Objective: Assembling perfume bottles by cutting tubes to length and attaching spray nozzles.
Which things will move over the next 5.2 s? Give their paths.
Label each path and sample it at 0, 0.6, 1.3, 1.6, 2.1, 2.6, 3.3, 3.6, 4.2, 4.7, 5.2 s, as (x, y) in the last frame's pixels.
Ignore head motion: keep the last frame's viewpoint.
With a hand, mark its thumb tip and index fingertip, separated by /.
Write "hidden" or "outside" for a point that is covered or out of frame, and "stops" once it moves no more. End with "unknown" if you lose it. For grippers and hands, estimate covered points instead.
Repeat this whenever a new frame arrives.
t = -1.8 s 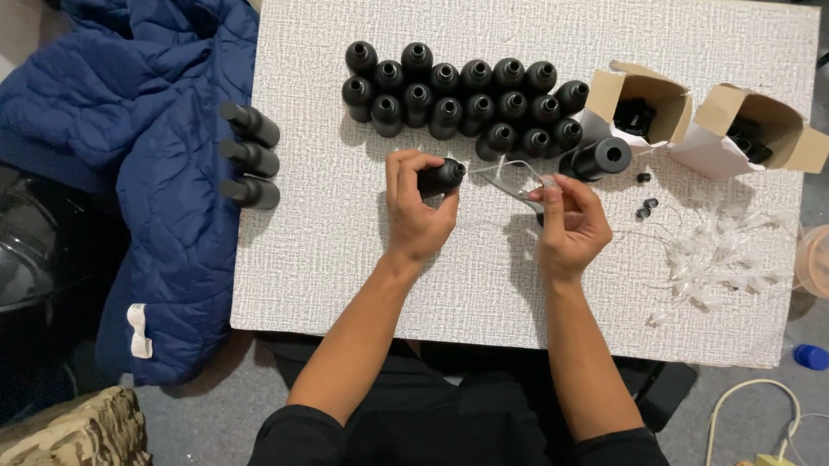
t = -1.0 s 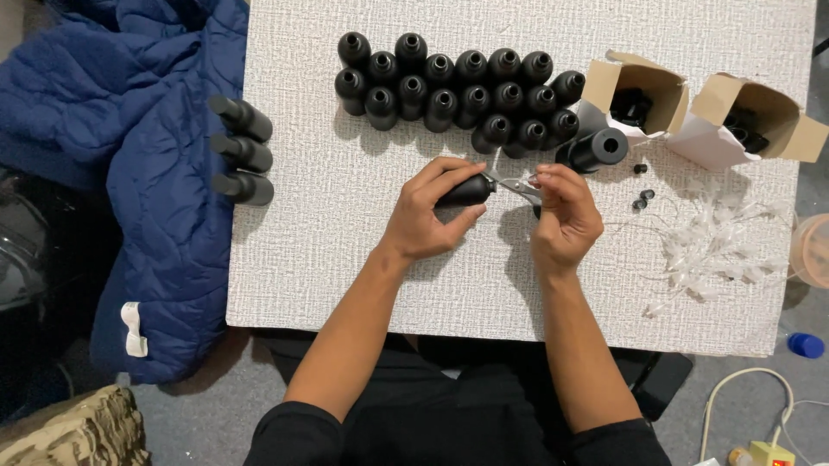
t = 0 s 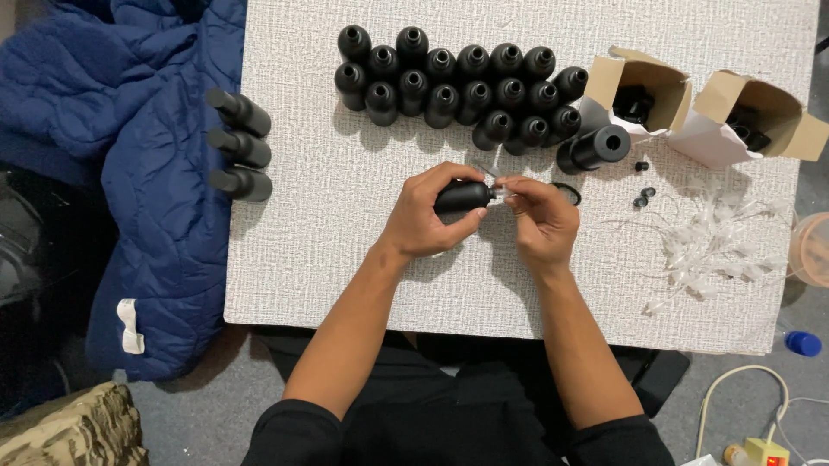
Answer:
clear spray pump with dip tube: (499, 194) (492, 197) (488, 200) (492, 202) (489, 197) (485, 201) (479, 190) (480, 191) (475, 189) (480, 189) (480, 195)
black pump collar: hidden hidden hidden hidden hidden hidden hidden hidden (625, 108) (507, 182) (498, 191)
left hand: (484, 212)/(484, 178) (482, 213)/(484, 184) (485, 213)/(487, 191) (487, 216)/(489, 195) (491, 213)/(485, 189) stops
right hand: (506, 195)/(509, 189) (493, 202)/(495, 198) (489, 203)/(493, 197) (485, 203)/(491, 196) (485, 202)/(492, 185) (488, 198)/(488, 197) (679, 94)/(680, 86) (645, 101)/(659, 92) (641, 98)/(657, 82) (514, 187)/(507, 164) (505, 195)/(501, 182)

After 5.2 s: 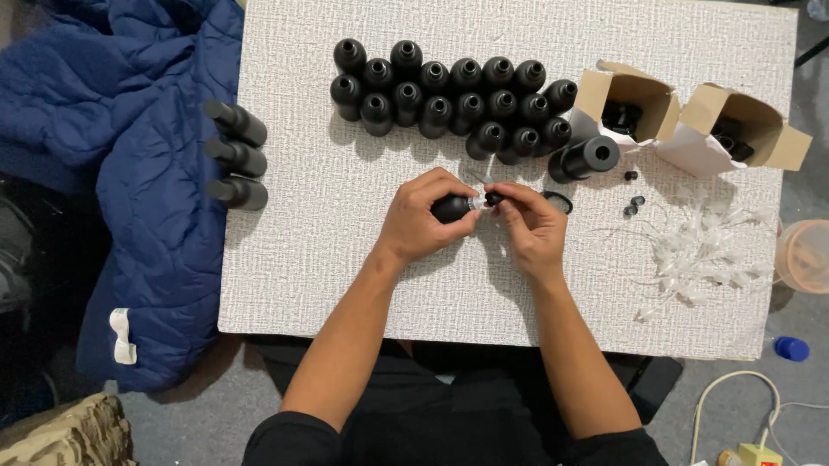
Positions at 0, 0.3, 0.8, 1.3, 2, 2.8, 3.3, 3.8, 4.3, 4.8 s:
black pump collar: (494, 198) (487, 199) (485, 202) (483, 204) (482, 210) (481, 212) (480, 205) (483, 207) stops
left hand: (479, 213)/(475, 197) (480, 214)/(477, 196) (480, 214)/(477, 196) (479, 214)/(475, 196) (484, 222)/(474, 204) (483, 224)/(474, 205) (483, 217)/(477, 200) (486, 220)/(477, 194) (489, 229)/(472, 193) (487, 232)/(472, 199)
right hand: (500, 202)/(497, 189) (492, 204)/(493, 191) (490, 206)/(491, 192) (484, 210)/(488, 198) (481, 215)/(487, 208) (476, 217)/(488, 220) (476, 220)/(486, 198) (481, 215)/(486, 194) (485, 207)/(489, 188) (480, 211)/(488, 206)

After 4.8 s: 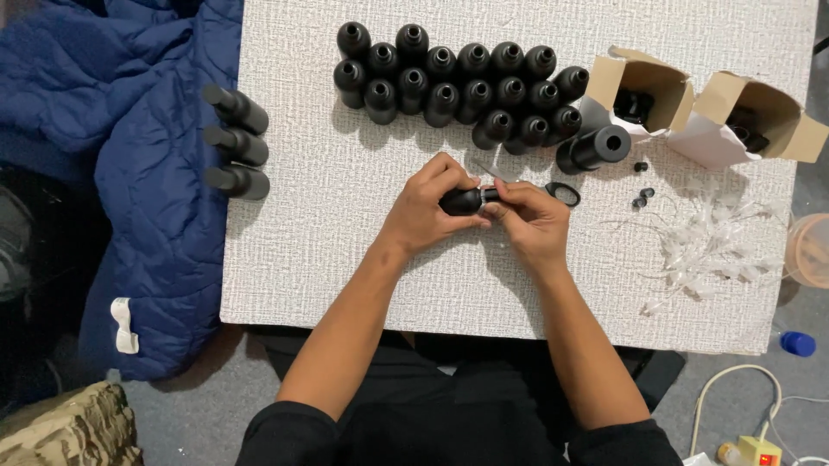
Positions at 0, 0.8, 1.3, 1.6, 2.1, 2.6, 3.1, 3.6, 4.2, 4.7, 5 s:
left hand: (490, 223)/(475, 189) (487, 215)/(469, 194) (492, 207)/(488, 186) (491, 212)/(485, 183) (492, 215)/(485, 188) (488, 208)/(485, 190) (491, 202)/(491, 182) (490, 200)/(488, 183) (483, 199)/(488, 179) (479, 190)/(472, 201) (478, 186)/(477, 178)
right hand: (483, 202)/(491, 196) (479, 200)/(488, 205) (490, 197)/(489, 189) (493, 199)/(494, 186) (484, 204)/(492, 199) (481, 213)/(493, 184) (496, 200)/(495, 181) (492, 201)/(495, 175) (476, 192)/(482, 177) (472, 192)/(480, 187) (472, 193)/(483, 184)

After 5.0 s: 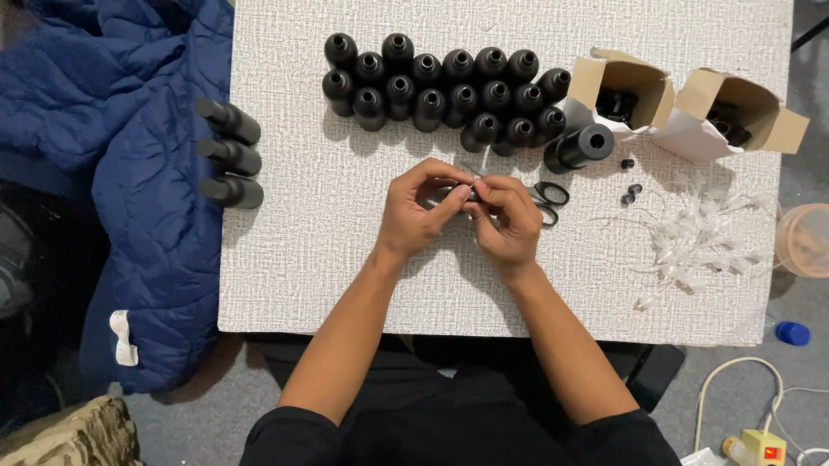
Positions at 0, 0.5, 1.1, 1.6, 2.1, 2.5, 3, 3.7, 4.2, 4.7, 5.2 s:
matte black perfume bottle: (457, 198) (458, 197) (465, 198) (467, 205) (465, 210) (460, 212) (441, 227) (438, 225) (442, 225) stops
black pump collar: (473, 194) (476, 197) (487, 194) (492, 195) (495, 197) (493, 210) hidden hidden hidden hidden hidden
black cylindrical pressing tool: (579, 148) (579, 148) (579, 148) (584, 185) (546, 195) (538, 206) (515, 233) stops
left hand: (470, 190)/(468, 182) (476, 196)/(474, 186) (485, 202)/(491, 183) (493, 215)/(494, 186) (495, 221)/(492, 195) (492, 231)/(487, 202) (434, 191)/(464, 221) (406, 164)/(463, 149) (417, 171)/(471, 162) (427, 178)/(480, 177) (434, 181)/(482, 184)
right hand: (464, 197)/(475, 188) (470, 199)/(480, 186) (567, 143)/(642, 124) (591, 183)/(628, 142) (553, 202)/(585, 162) (539, 212)/(560, 179) (509, 249)/(518, 220) (543, 207)/(494, 222) (541, 203)/(496, 223) (536, 210)/(498, 225) (532, 212)/(498, 228)

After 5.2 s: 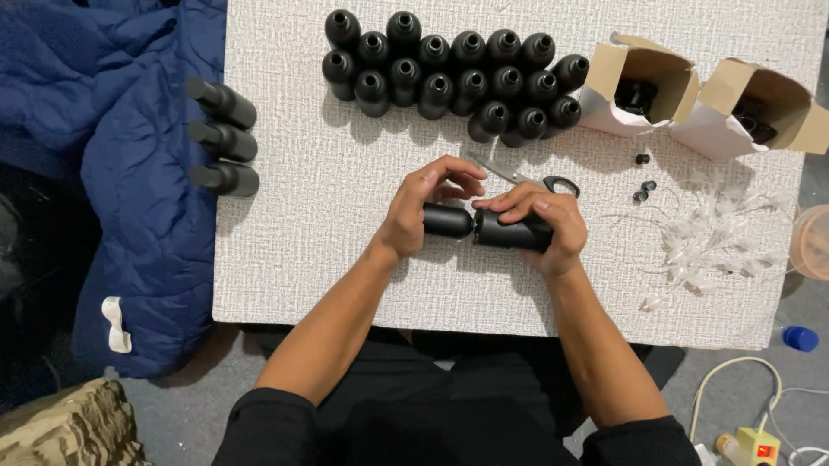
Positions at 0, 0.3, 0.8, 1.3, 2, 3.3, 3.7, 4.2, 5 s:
matte black perfume bottle: (447, 221) (448, 224) (449, 221) (440, 216) (445, 188) (443, 185) (440, 194) stops
black pump collar: hidden hidden hidden (472, 217) (469, 178) (462, 171) (468, 178) (474, 185) (473, 187)
black cylindrical pressing tool: (514, 230) (511, 232) (512, 231) (533, 226) (609, 159) (595, 140) stops
small black spray nozzle: (642, 158) (642, 158) (642, 158) (642, 158) hidden (626, 158) (488, 171) (488, 178) (484, 180)
left hand: (435, 173)/(485, 177) (447, 176)/(491, 181) (453, 177)/(488, 182) (451, 179)/(470, 157) (473, 212)/(469, 170) (458, 199)/(467, 160) (458, 194)/(469, 166) (466, 198)/(478, 170) (466, 200)/(479, 173)
right hand: (536, 207)/(500, 223) (530, 209)/(496, 224) (529, 209)/(497, 220) (577, 188)/(525, 216) (590, 173)/(646, 129) (631, 167)/(625, 148) (488, 180)/(491, 158) (489, 186)/(498, 176) (488, 186)/(492, 181)

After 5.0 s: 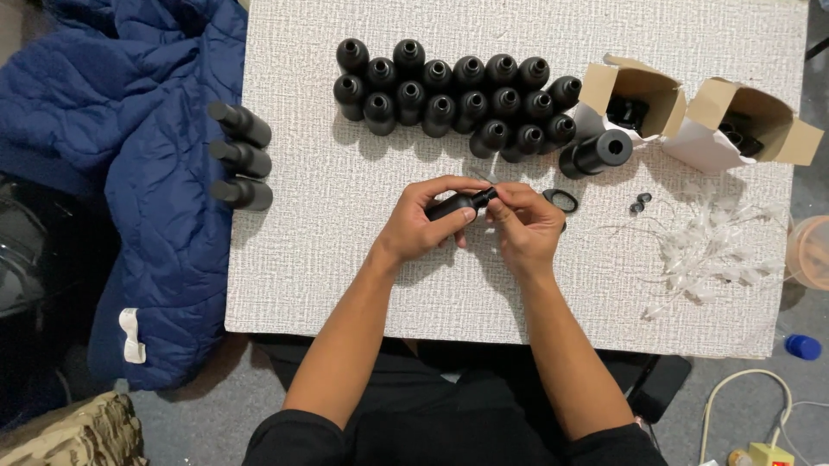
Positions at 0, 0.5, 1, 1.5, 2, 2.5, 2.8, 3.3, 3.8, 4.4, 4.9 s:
matte black perfume bottle: (451, 210) (452, 209) (457, 213) (458, 216) (458, 217) (458, 217) (459, 218) (458, 219) (445, 196) (466, 204) (513, 193)
black pump collar: (479, 199) (478, 195) (473, 188) (473, 192) (473, 191) (472, 192) (472, 192) (473, 191) (459, 166) (480, 173) (535, 163)
small black spray nozzle: (490, 193) (487, 187) (481, 179) (478, 183) (476, 184) (476, 184) (476, 185) (477, 185) (463, 155) (484, 163) (541, 153)
left hand: (473, 212)/(484, 186) (468, 203)/(486, 176) (461, 191)/(480, 167) (461, 194)/(479, 173) (458, 195)/(476, 175) (459, 194)/(477, 176) (459, 196)/(477, 176) (460, 196)/(478, 176) (461, 183)/(457, 166) (463, 174)/(473, 173) (444, 168)/(458, 171)
right hand: (493, 199)/(498, 194) (482, 204)/(493, 184) (434, 237)/(483, 173) (440, 234)/(479, 178) (440, 234)/(478, 180) (441, 234)/(477, 180) (441, 234)/(477, 180) (439, 236)/(478, 180) (437, 231)/(479, 158) (447, 230)/(489, 148) (485, 219)/(548, 139)

